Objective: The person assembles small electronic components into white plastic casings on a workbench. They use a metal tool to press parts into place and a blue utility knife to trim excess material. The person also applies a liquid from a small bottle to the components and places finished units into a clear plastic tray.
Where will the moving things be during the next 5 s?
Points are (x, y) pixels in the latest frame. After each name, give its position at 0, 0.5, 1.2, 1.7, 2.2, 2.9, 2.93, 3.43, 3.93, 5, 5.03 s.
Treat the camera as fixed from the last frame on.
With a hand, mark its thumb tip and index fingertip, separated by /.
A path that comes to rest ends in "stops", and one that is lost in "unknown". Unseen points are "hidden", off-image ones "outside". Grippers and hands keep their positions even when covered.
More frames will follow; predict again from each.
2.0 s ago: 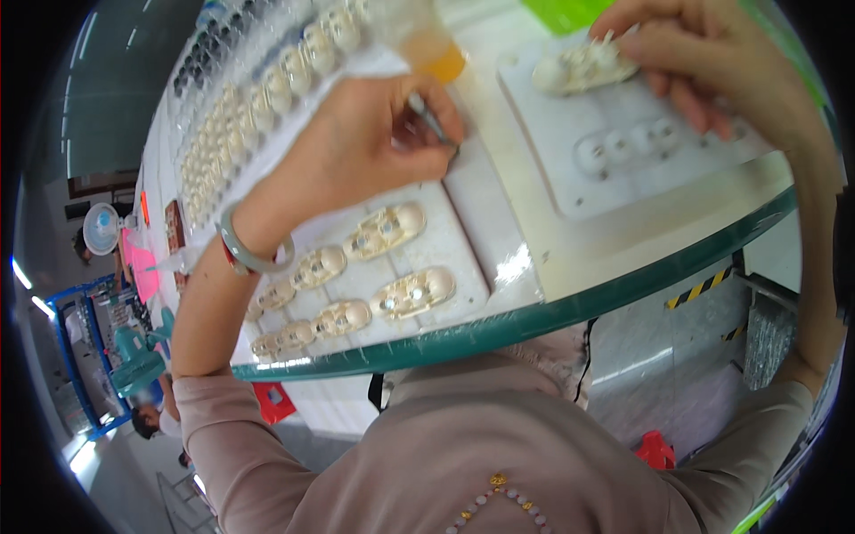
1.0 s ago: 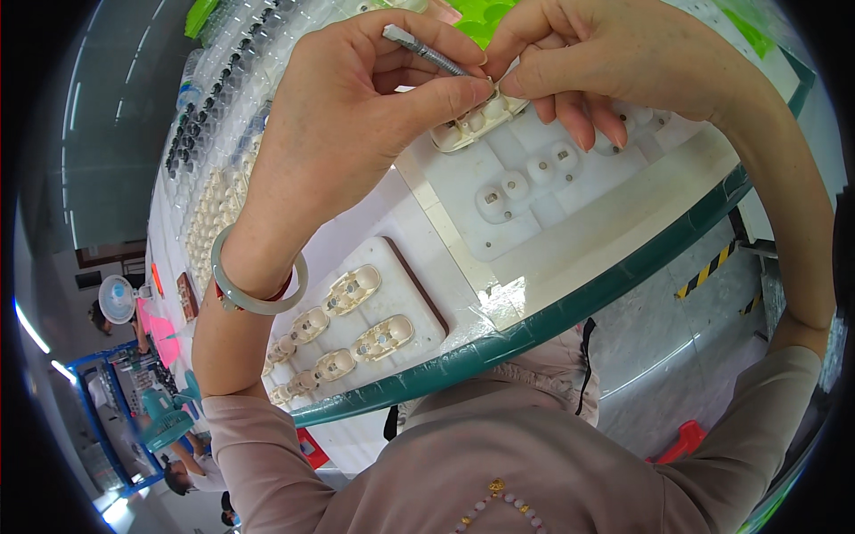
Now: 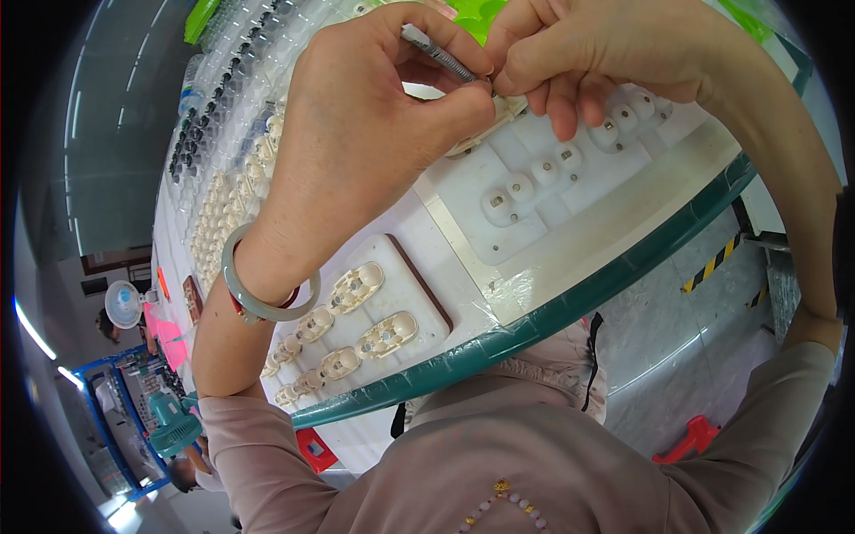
small metal pressing tool: (442, 55) (389, 39) (401, 80) (402, 89) (404, 91) (407, 95) (407, 95) (413, 93) (352, 89) (247, 372) (244, 365)
left hand: (487, 91)/(475, 61) (436, 75)/(424, 46) (439, 112)/(433, 75) (440, 119)/(434, 88) (444, 122)/(435, 96) (443, 121)/(434, 94) (442, 121)/(433, 94) (452, 115)/(438, 94) (409, 115)/(397, 87) (247, 378)/(244, 369) (246, 371)/(242, 362)
right hand: (521, 70)/(511, 96) (490, 77)/(522, 100) (493, 77)/(510, 92) (498, 71)/(502, 98) (494, 79)/(506, 98) (484, 99)/(480, 111) (482, 104)/(479, 114) (477, 101)/(487, 115) (471, 93)/(489, 112) (555, 36)/(553, 40) (558, 35)/(556, 39)

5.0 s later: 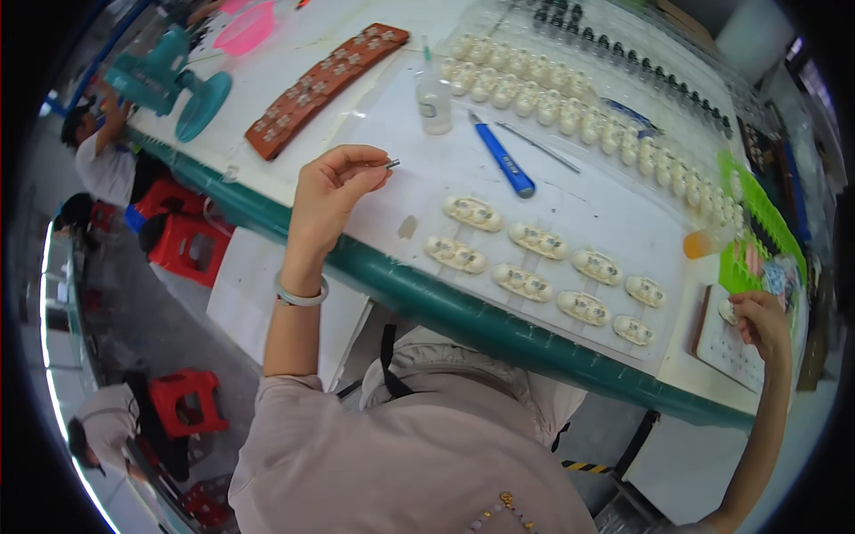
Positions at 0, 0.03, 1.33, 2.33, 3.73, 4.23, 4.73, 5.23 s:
small metal pressing tool: (385, 166) (398, 159) (595, 153) (539, 95) hidden hidden (598, 182) (574, 152)
blue utility knife: (504, 158) (504, 158) (504, 158) (504, 158) (660, 214) (730, 237) (656, 252) (627, 233)
left hand: (382, 170)/(383, 158) (393, 166)/(395, 154) (593, 155)/(616, 148) (553, 115)/(571, 96) (629, 182)/(623, 190) (628, 186)/(622, 188) (581, 177)/(596, 163) (535, 140)/(546, 135)
right hand: (742, 309)/(735, 305) (743, 311)/(736, 307) (733, 306)/(727, 302) (764, 298)/(762, 295) (650, 221)/(653, 198) (719, 223)/(729, 192) (655, 269)/(657, 249) (629, 251)/(635, 242)

